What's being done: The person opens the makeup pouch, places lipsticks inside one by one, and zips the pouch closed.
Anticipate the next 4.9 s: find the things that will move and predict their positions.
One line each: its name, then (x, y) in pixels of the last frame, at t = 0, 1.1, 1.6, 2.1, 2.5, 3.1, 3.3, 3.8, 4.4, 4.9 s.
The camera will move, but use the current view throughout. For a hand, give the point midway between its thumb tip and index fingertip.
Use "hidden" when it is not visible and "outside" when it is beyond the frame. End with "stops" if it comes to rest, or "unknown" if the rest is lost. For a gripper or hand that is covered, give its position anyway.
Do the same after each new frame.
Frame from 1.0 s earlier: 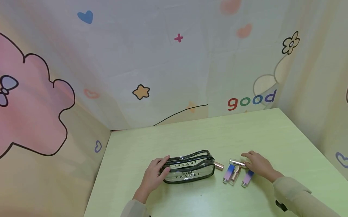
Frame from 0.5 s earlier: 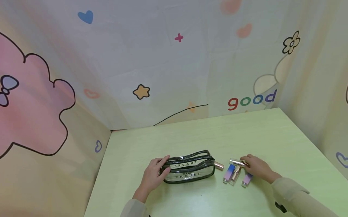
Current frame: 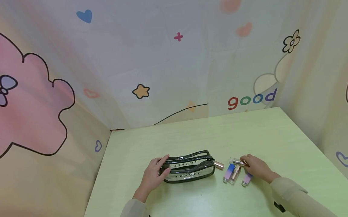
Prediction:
gold lipstick in clear case: (238, 162) (237, 161) (238, 161) (237, 161) (238, 162) (240, 158) (239, 157) (234, 152) (223, 147) (211, 148)
right hand: (239, 160) (239, 159) (239, 159) (239, 159) (240, 159) (241, 155) (240, 155) (235, 150) (225, 146) (216, 146)

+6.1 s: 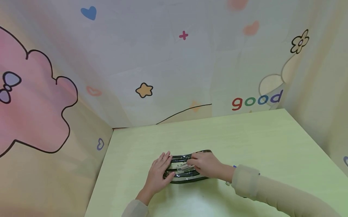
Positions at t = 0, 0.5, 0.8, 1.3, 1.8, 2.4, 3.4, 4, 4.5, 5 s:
gold lipstick in clear case: (186, 166) (184, 169) (183, 170) (184, 173) hidden hidden hidden hidden hidden hidden
rose gold lipstick tube: (221, 167) (221, 167) (221, 167) (221, 167) (221, 167) (221, 167) (221, 167) (221, 167) (219, 163) (220, 159)
right hand: (192, 161) (190, 162) (190, 163) (190, 165) (191, 163) (205, 154) (220, 155) (216, 161) (216, 159) (223, 157)

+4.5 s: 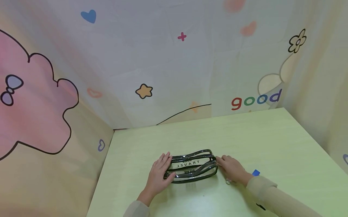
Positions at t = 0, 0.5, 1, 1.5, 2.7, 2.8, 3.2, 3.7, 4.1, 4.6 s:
rose gold lipstick tube: (219, 163) (220, 158) (223, 153) (221, 148) (199, 157) (197, 158) (190, 161) (187, 163) (187, 165) (187, 168)
right hand: (216, 159) (223, 156) (225, 152) (224, 146) (205, 155) (202, 156) (196, 158) (192, 159) (192, 161) (193, 162)

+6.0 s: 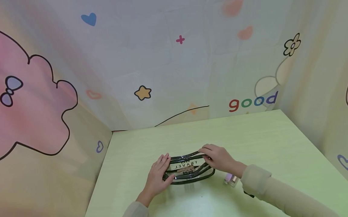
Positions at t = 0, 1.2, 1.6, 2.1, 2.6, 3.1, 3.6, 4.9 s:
gold lipstick in clear case: (234, 180) (234, 180) (235, 177) (233, 178) (232, 178) (231, 178) (231, 177) (226, 157)
right hand: (201, 151) (231, 162) (232, 167) (233, 169) (233, 170) (232, 169) (231, 170) (227, 154)

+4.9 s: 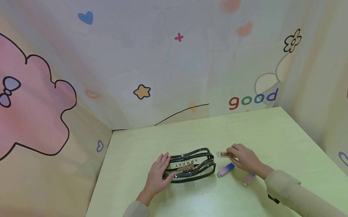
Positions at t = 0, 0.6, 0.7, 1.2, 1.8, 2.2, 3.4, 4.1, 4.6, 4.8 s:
gold lipstick in clear case: (226, 155) (215, 149) (213, 149) (203, 153) (195, 159) (193, 160) (183, 169) (181, 173) stops
right hand: (227, 152) (215, 147) (214, 147) (205, 150) (198, 155) (196, 156) (192, 162) (191, 165) (191, 163) (190, 161)

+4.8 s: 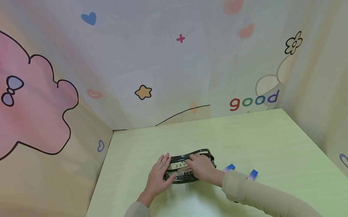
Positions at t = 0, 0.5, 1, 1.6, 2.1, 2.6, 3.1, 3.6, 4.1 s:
blue and pink gradient lipstick: (229, 168) (229, 168) (229, 168) (229, 168) (229, 168) (227, 173) (227, 172) (227, 168) (227, 159)
right hand: (191, 162) (197, 156) (208, 153) (221, 157) (223, 163) (224, 166) (224, 166) (225, 163) (226, 154)

